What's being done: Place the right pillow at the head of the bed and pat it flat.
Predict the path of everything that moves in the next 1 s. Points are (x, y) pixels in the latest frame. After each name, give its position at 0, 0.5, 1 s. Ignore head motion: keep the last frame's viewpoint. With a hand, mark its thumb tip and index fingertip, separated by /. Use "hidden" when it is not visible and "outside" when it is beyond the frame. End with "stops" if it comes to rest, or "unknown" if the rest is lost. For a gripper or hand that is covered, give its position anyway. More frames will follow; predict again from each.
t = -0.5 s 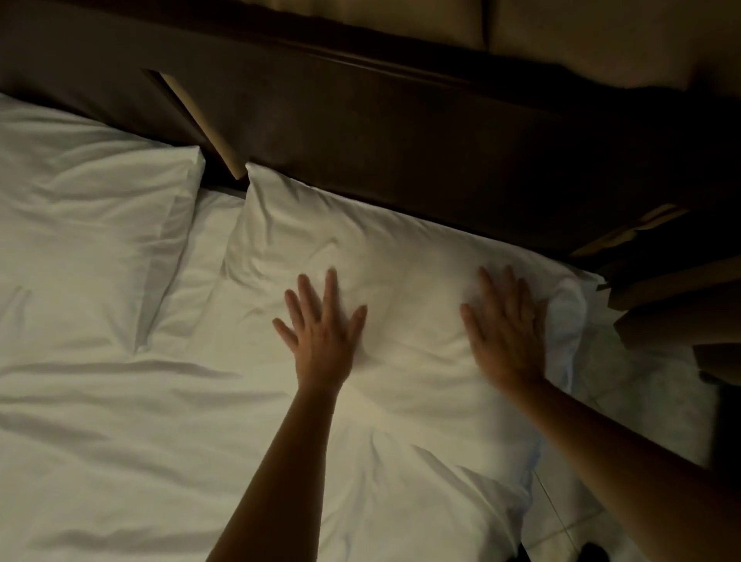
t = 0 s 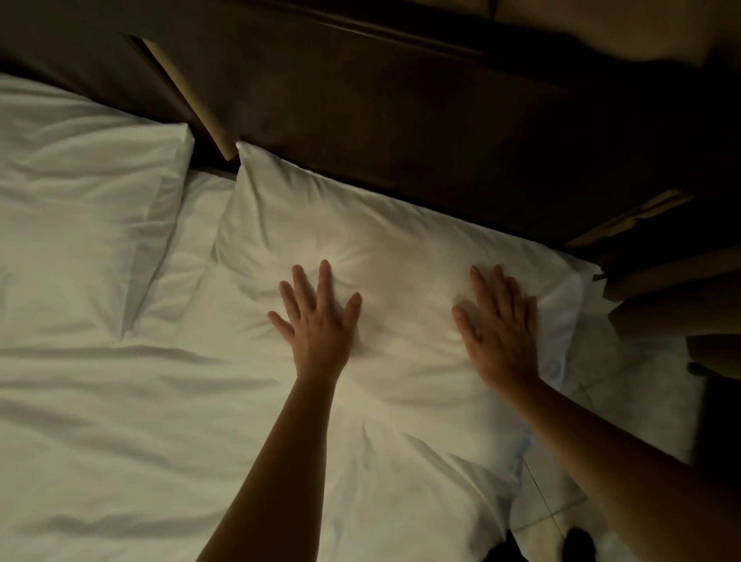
white pillow: (399, 304) (405, 304) (408, 354)
left hand: (356, 296)/(322, 265) (369, 318)/(341, 287) (376, 460)/(333, 424)
right hand: (460, 312)/(480, 274) (460, 348)/(476, 302) (541, 400)/(535, 333)

